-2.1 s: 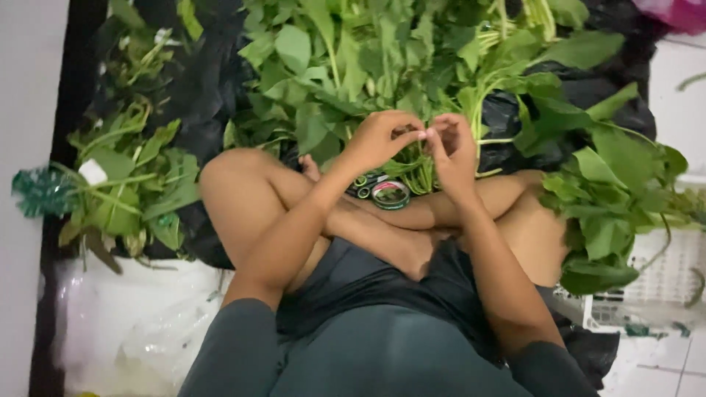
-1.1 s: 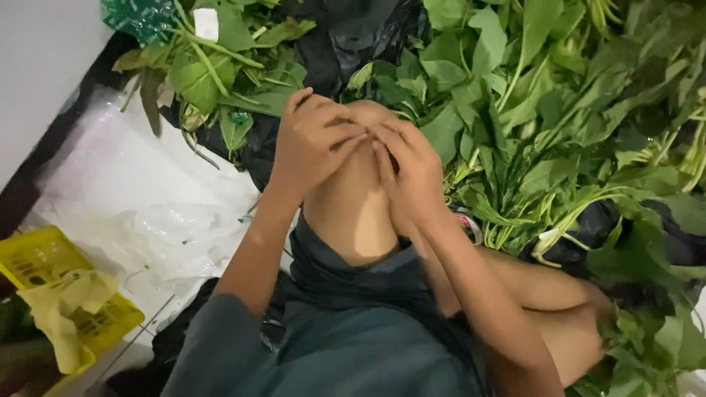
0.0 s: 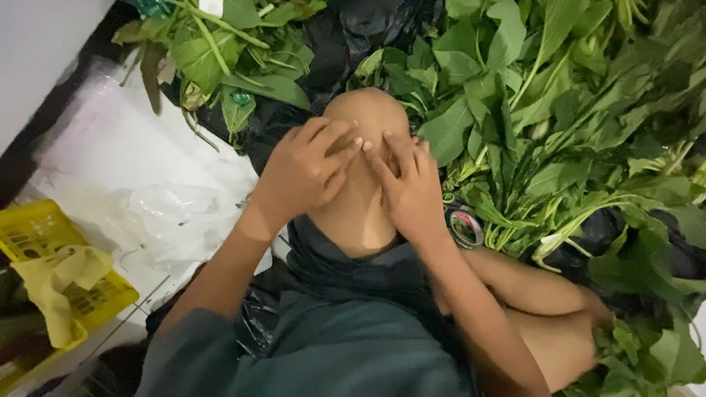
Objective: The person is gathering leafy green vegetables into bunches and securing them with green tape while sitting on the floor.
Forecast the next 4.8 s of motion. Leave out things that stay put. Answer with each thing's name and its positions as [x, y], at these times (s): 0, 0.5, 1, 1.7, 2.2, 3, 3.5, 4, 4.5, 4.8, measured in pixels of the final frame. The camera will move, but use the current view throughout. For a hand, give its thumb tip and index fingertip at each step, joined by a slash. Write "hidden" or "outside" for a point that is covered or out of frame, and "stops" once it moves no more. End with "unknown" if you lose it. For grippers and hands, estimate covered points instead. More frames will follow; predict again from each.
roll of green tape: [464, 228] [464, 228] [464, 228] [464, 244] [463, 255] [515, 225] [511, 234] [500, 251] [517, 255] [549, 259]
left hand: [348, 155]/[351, 153] [331, 176]/[354, 155] [378, 168]/[370, 119] [427, 230]/[416, 201] [464, 260]/[450, 243] [521, 238]/[529, 211] [522, 271]/[540, 224] [510, 302]/[541, 252] [527, 304]/[556, 258] [544, 296]/[604, 261]
right hand: [386, 161]/[363, 139] [379, 170]/[361, 150] [392, 189]/[386, 157] [464, 222]/[457, 205] [474, 269]/[474, 259] [540, 252]/[538, 239] [517, 254]/[542, 242] [524, 257]/[530, 257] [548, 264]/[549, 272] [575, 282]/[605, 271]

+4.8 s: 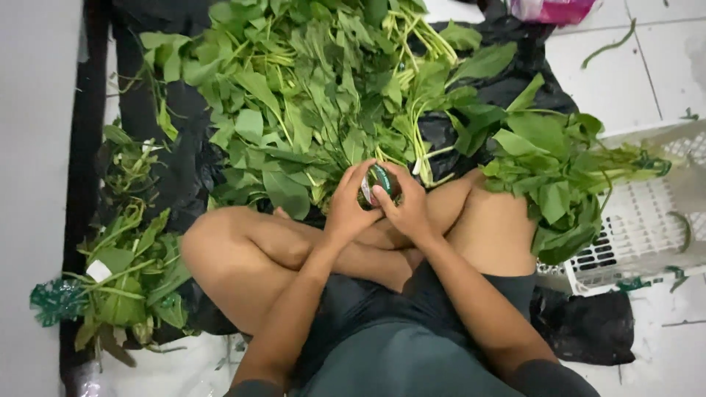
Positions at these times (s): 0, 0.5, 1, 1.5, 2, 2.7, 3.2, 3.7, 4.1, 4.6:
roll of green tape: [376, 185] [363, 180] [357, 187] [359, 184] [361, 194] [359, 193] [354, 195] [355, 193] stops
left hand: [384, 209]/[375, 160] [378, 204]/[365, 162] [372, 212]/[363, 171] [373, 211]/[365, 171] [376, 225]/[364, 183] [376, 223]/[366, 183] [377, 223]/[362, 185] [375, 220]/[362, 181] [372, 224]/[364, 180] [373, 220]/[365, 176]
right hand: [375, 186]/[380, 164] [379, 177]/[374, 165] [373, 183]/[369, 176] [373, 180]/[373, 179] [364, 192]/[370, 185] [363, 179]/[376, 194] [361, 182]/[373, 199] [365, 185]/[373, 200] [365, 185]/[368, 180] [373, 181]/[370, 175]

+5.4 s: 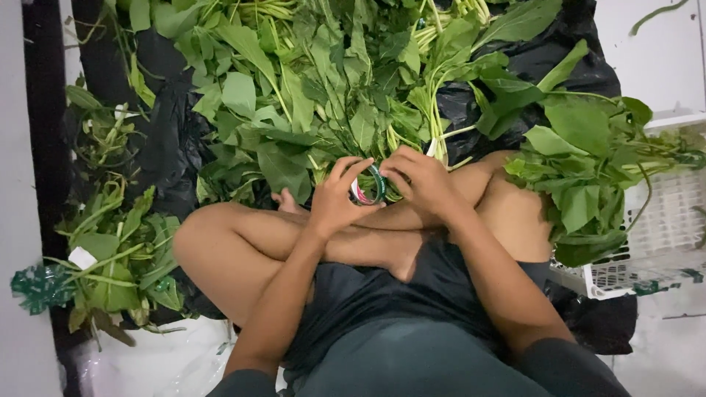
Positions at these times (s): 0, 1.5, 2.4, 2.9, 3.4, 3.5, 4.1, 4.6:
roll of green tape: [368, 185] [393, 180] [414, 204] [413, 216] [410, 169] [415, 161] [411, 141] [463, 114]
left hand: [382, 205]/[374, 160] [405, 196]/[387, 154] [417, 203]/[414, 203] [413, 209]/[407, 206] [363, 169]/[363, 176] [363, 172]/[360, 183] [387, 178]/[382, 180] [377, 174]/[367, 187]
right hand: [388, 170]/[380, 168] [418, 168]/[412, 177] [421, 192]/[419, 198] [410, 207]/[407, 191] [413, 159]/[409, 158] [416, 150]/[416, 146] [401, 144]/[418, 128] [459, 125]/[475, 100]

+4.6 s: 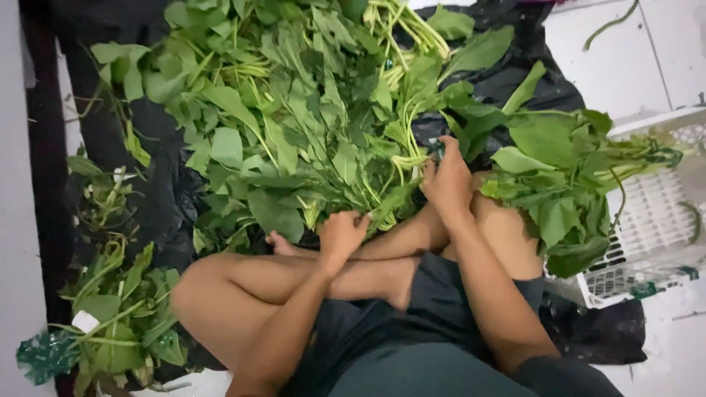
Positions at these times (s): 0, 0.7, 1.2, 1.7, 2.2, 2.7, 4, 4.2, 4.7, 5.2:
roll of green tape: [436, 153] [394, 183] [391, 187] [395, 189] [398, 181] [393, 179] [388, 178] [390, 178] [395, 179] [410, 175]
bunch of leafy greens: [340, 124] [340, 124] [340, 124] [340, 124] [340, 124] [340, 124] [328, 130] [325, 130] [324, 106] [286, 2]
left hand: [366, 214]/[359, 228] [378, 223]/[367, 244] [375, 205]/[369, 209] [378, 198]/[368, 200] [361, 194]/[365, 197] [377, 202]/[359, 199] [367, 206]/[351, 205] [385, 205]/[362, 212] [376, 206]/[353, 200] [341, 133]/[342, 115]
right hand: [433, 163]/[444, 140] [389, 193]/[397, 170] [385, 194]/[397, 172] [391, 196]/[399, 174] [388, 183]/[396, 167] [381, 181]/[386, 166] [382, 187]/[389, 167] [384, 190]/[392, 167] [391, 192]/[396, 166] [402, 184]/[407, 154]

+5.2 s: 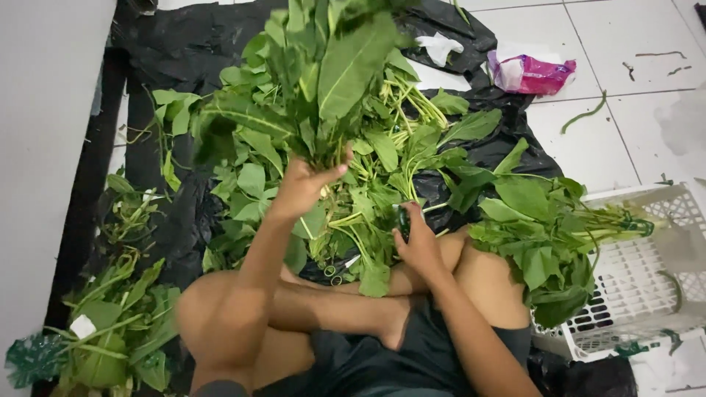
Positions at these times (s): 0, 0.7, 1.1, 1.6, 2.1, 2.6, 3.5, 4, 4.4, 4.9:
roll of green tape: [403, 223] [371, 220] [373, 227] [364, 235] [366, 231] [367, 231] [368, 230] [371, 226] [367, 229] [371, 224]
bunch of leafy greens: [320, 83] [345, 170] [352, 173] [351, 176] [352, 170] [349, 166] [356, 159] [358, 159] stops
left hand: [348, 169]/[350, 157] [340, 228]/[356, 241] [349, 228]/[344, 227] [347, 239]/[341, 226] [357, 234]/[339, 220] [365, 224]/[342, 214] [353, 225]/[353, 217] [356, 223]/[348, 216] stops
right hand: [396, 230]/[402, 205] [366, 216]/[367, 209] [361, 222]/[361, 218] [349, 229]/[351, 227] [352, 226]/[355, 226] [359, 218]/[358, 230] [361, 228]/[360, 224] [362, 224]/[361, 224] [360, 227]/[361, 225] [356, 226]/[366, 208]

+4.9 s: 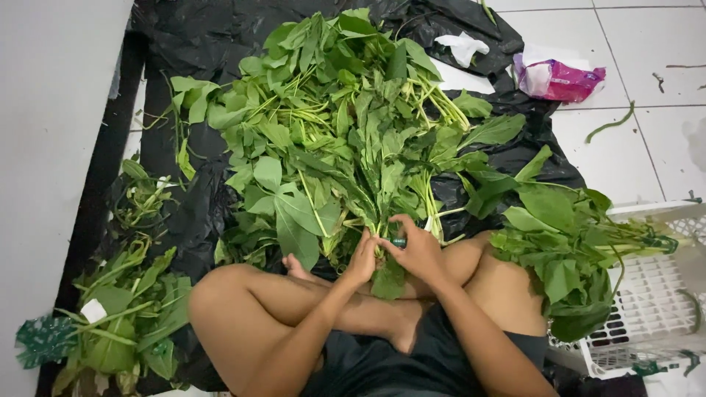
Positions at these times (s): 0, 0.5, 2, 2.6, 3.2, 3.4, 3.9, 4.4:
roll of green tape: [398, 239] [406, 237] [409, 226] [395, 239] [376, 247] [374, 248] [373, 243] [353, 243]
bunch of leafy greens: [379, 171] [376, 167] [372, 160] [374, 165] [374, 170] [375, 168] [367, 170] [365, 166]
left hand: [373, 239]/[362, 229] [371, 231]/[370, 221] [368, 226]/[364, 214] [382, 230]/[373, 216] [386, 231]/[365, 218] [380, 227]/[365, 218] [379, 230]/[368, 225] [368, 248]/[360, 241]
right hand: [383, 241]/[393, 222] [402, 229]/[411, 216] [395, 226]/[416, 224] [393, 241]/[391, 238] [386, 236]/[388, 246] [388, 232]/[388, 241] [399, 224]/[391, 229] [413, 215]/[414, 217]

